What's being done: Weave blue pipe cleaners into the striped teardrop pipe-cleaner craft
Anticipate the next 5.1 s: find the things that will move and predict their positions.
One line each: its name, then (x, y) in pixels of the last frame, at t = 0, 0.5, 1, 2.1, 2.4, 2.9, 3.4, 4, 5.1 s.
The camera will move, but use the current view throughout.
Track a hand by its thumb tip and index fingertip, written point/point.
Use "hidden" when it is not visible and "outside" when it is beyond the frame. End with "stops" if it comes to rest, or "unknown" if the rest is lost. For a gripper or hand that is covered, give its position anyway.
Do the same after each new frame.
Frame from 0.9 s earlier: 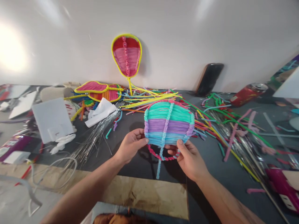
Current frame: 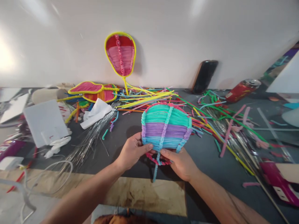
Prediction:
striped teardrop pipe-cleaner craft: (165, 131) (166, 131) (154, 126) (150, 163) (153, 161) (154, 159) stops
left hand: (155, 145)/(153, 140) (155, 143)/(152, 139) (150, 136)/(148, 131) (131, 174)/(136, 166) (134, 190)/(140, 180) (132, 186)/(138, 180) (130, 184)/(137, 180) (142, 197)/(146, 180) (146, 195)/(148, 182)
right hand: (161, 150)/(162, 143) (165, 143)/(164, 144) (174, 140)/(175, 138) (161, 163)/(154, 163) (151, 187)/(145, 180) (152, 187)/(145, 180) (154, 186)/(145, 180) (173, 180)/(163, 177) (172, 183)/(164, 176)

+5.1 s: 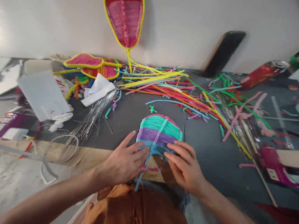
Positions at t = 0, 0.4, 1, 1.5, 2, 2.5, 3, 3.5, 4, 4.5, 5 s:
striped teardrop pipe-cleaner craft: (158, 139) (157, 141) (161, 124) (150, 88) (161, 96) (160, 98) (155, 96) (158, 98) (150, 94) (154, 93) (160, 95)
left hand: (147, 168)/(149, 158) (139, 138)/(136, 139) (147, 132)/(149, 127) (144, 112)/(143, 107) (149, 121)/(147, 111) (148, 121)/(146, 113) (146, 117)/(143, 110) (147, 119)/(145, 111) (144, 115)/(141, 110) (149, 120)/(144, 114) (151, 124)/(149, 117)
right hand: (172, 159)/(165, 153) (177, 134)/(176, 124) (183, 106)/(185, 100) (182, 109)/(172, 110) (163, 121)/(168, 123) (160, 123)/(162, 124) (163, 119)/(161, 121) (161, 122)/(160, 123) (171, 113)/(172, 110) (163, 120)/(159, 120) (164, 121)/(165, 133)

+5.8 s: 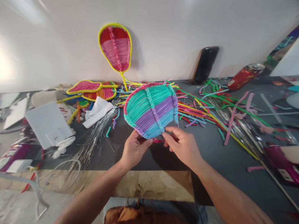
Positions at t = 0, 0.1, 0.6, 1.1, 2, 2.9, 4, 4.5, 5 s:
striped teardrop pipe-cleaner craft: (152, 111) (153, 112) (153, 112) (156, 112) (150, 115) (151, 112) (154, 116) (154, 114) (140, 110)
left hand: (154, 140)/(150, 133) (154, 139)/(150, 133) (153, 139)/(150, 132) (153, 141)/(152, 134) (150, 135)/(149, 128) (150, 139)/(151, 130) (149, 136)/(149, 135) (151, 139)/(151, 134) (144, 131)/(141, 127)
right hand: (164, 134)/(162, 132) (164, 135)/(162, 133) (164, 136)/(161, 134) (163, 136)/(162, 139) (159, 139)/(161, 136) (166, 133)/(165, 135) (159, 137)/(162, 141) (160, 136)/(163, 140) (166, 131)/(167, 126)

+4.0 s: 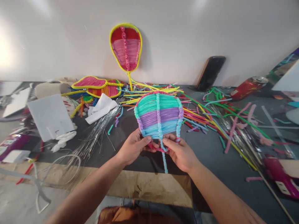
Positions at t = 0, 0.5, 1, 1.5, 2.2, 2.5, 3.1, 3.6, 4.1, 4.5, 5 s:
striped teardrop pipe-cleaner craft: (159, 118) (160, 115) (145, 111) (155, 114) (152, 119) (161, 119) (157, 118) (140, 109) (140, 109) (141, 112) (146, 111)
long light blue pipe cleaner: hidden hidden hidden hidden hidden hidden hidden (188, 119) (184, 118) (189, 112) (193, 118)
left hand: (153, 137)/(153, 136) (155, 140)/(155, 135) (148, 132)/(145, 127) (157, 140)/(155, 135) (148, 133)/(147, 132) (151, 136)/(150, 131) (153, 138)/(150, 134) (141, 127)/(138, 125) (140, 127)/(137, 124) (141, 129)/(139, 125) (142, 130)/(139, 128)
right hand: (163, 139)/(165, 143) (164, 138)/(166, 143) (171, 134)/(172, 129) (165, 137)/(164, 136) (177, 127)/(175, 121) (172, 130)/(171, 132) (167, 133)/(166, 134) (189, 120)/(184, 117) (173, 115)/(171, 116) (193, 115)/(188, 111) (200, 122)/(196, 119)

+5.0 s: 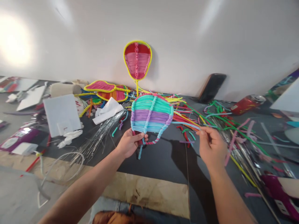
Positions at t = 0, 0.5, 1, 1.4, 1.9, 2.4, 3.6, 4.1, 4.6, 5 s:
striped teardrop pipe-cleaner craft: (151, 117) (149, 115) (151, 119) (154, 122) (167, 127) (165, 123) (139, 109) (143, 151) stops
long light blue pipe cleaner: (194, 127) (187, 132) (187, 134) (193, 137) (198, 141) stops
left hand: (146, 134)/(143, 132) (144, 134)/(141, 133) (145, 132)/(143, 133) (149, 136)/(147, 135) (162, 154)/(162, 142) (153, 146)/(151, 139) (135, 133)/(133, 125) (133, 175)/(133, 165) (123, 174)/(126, 164) (125, 181)/(132, 174)
right hand: (201, 132)/(198, 128) (192, 136)/(190, 135) (189, 136)/(187, 135) (187, 135)/(185, 131) (162, 144)/(162, 144) (190, 135)/(189, 132) (260, 132)/(255, 126) (224, 136)/(220, 135) (218, 136)/(218, 134) (215, 133)/(212, 132)

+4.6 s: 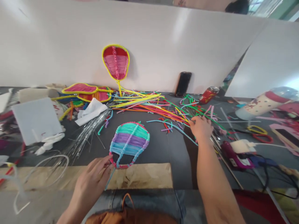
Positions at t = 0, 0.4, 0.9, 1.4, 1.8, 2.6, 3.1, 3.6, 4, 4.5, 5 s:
striped teardrop pipe-cleaner craft: (129, 142) (129, 143) (129, 144) (129, 145) (129, 141) (130, 142) (136, 139) (136, 138) (136, 138) (135, 141) (132, 141)
short light blue pipe cleaner: hidden hidden hidden hidden hidden (144, 155) (136, 157) (137, 157) (143, 158) (147, 158) (161, 149)
left hand: (112, 166)/(115, 157) (114, 171)/(121, 164) (109, 164)/(113, 158) (105, 163)/(112, 157) (107, 161)/(111, 157) (118, 166)/(123, 166) (124, 167)/(128, 166) stops
right hand: (192, 122)/(192, 121) (189, 119)/(187, 120) (197, 101)/(194, 102) (193, 100)/(196, 99) (179, 115)/(177, 117) (156, 158)/(154, 160) (142, 158)/(140, 162) (145, 159)/(143, 161) (149, 160)/(147, 161) (153, 161)/(151, 163) (172, 147)/(169, 148)

